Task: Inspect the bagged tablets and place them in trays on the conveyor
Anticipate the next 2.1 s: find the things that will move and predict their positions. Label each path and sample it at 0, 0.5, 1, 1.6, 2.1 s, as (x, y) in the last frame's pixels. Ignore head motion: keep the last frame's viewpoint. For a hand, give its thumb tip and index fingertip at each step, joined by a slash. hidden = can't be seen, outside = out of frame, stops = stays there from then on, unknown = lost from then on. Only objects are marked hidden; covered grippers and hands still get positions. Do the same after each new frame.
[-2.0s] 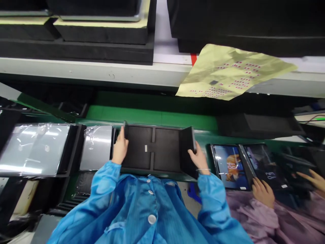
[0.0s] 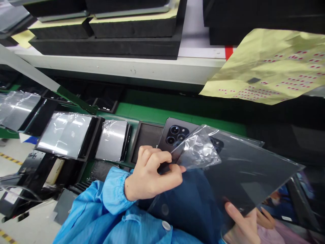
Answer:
bagged grey tablet with road wallpaper: (172, 152) (173, 156) (176, 159) (161, 166) (156, 159)
bagged grey tablet with colourful wallpaper: (221, 186) (225, 189) (218, 189) (209, 189) (204, 189)
left hand: (176, 159)/(175, 172) (176, 162)/(176, 176) (179, 169)/(179, 184) (161, 155)/(153, 133) (170, 162)/(160, 160)

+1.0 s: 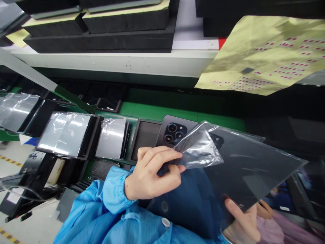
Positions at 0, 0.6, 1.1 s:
bagged grey tablet with road wallpaper: (172, 150) (159, 159) (154, 152)
bagged grey tablet with colourful wallpaper: (215, 180) (207, 180) (200, 179)
left hand: (175, 159)/(175, 174) (157, 148)/(150, 127) (167, 154)/(157, 153)

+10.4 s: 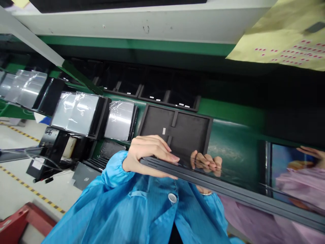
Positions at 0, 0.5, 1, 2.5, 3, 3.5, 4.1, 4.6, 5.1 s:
bagged grey tablet with road wallpaper: (223, 173) (206, 158) (183, 134) (185, 134) (185, 135) (182, 131) (177, 125) (175, 129) (178, 134)
bagged grey tablet with colourful wallpaper: (223, 190) (205, 173) (231, 129) (250, 138) (249, 134) (263, 139) (268, 135) (265, 143) (272, 143)
left hand: (177, 182)/(177, 165) (161, 140)/(158, 120) (166, 129)/(162, 124) (170, 133)/(162, 124) (169, 134)/(163, 123) (168, 137)/(162, 120) (165, 138)/(159, 119) (156, 139)/(157, 129) (159, 139)/(161, 123)

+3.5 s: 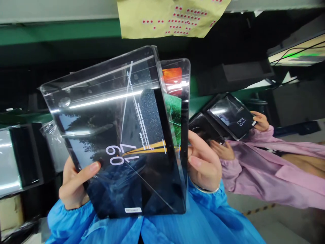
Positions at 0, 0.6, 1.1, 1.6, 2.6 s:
bagged grey tablet with road wallpaper: (122, 139) (116, 136) (119, 138) (123, 143) (112, 132)
bagged grey tablet with colourful wallpaper: (178, 122) (179, 118) (181, 124) (181, 126) (156, 124)
left hand: (102, 159)/(94, 138) (99, 162)/(90, 139) (95, 164)/(94, 151) (99, 163)/(97, 140) (108, 132)/(104, 128)
right hand: (189, 158)/(179, 129) (188, 147)/(177, 133) (196, 148)/(173, 131) (196, 155)/(181, 133) (168, 118)/(166, 116)

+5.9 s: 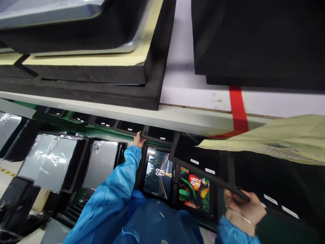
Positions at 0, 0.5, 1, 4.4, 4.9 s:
black foam tray loaded with two tablets: hidden (217, 165) (163, 135) (153, 184) (153, 184)
flat black foam tray: hidden hidden hidden (117, 125) (150, 145)
bagged grey tablet with dark screen: hidden hidden hidden (104, 122) (127, 138)
bagged grey tablet with dark screen: hidden hidden hidden (136, 126) (177, 151)
left hand: (141, 130)/(143, 131) (143, 130)/(148, 134) (136, 125)/(133, 122) (97, 119)/(101, 121) (111, 147)/(112, 147)

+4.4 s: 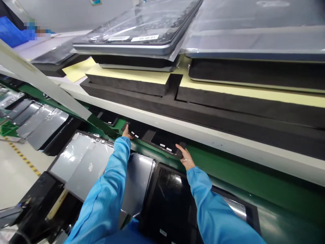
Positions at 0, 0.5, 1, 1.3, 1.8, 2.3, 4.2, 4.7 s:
flat black foam tray: (151, 137) (201, 172) (207, 243) outside stops
bagged grey tablet with dark screen: (137, 131) (170, 156) (173, 217) (176, 220) (154, 218) outside outside outside
bagged grey tablet with dark screen: (167, 142) (238, 190) outside outside outside outside outside outside
left hand: (130, 126)/(132, 129) (149, 162)/(150, 162) outside (196, 237)/(183, 204) (155, 211)/(153, 182) outside/(191, 232) unknown
right hand: (176, 144)/(176, 145) (264, 225)/(260, 221) outside outside/(234, 228) outside unknown

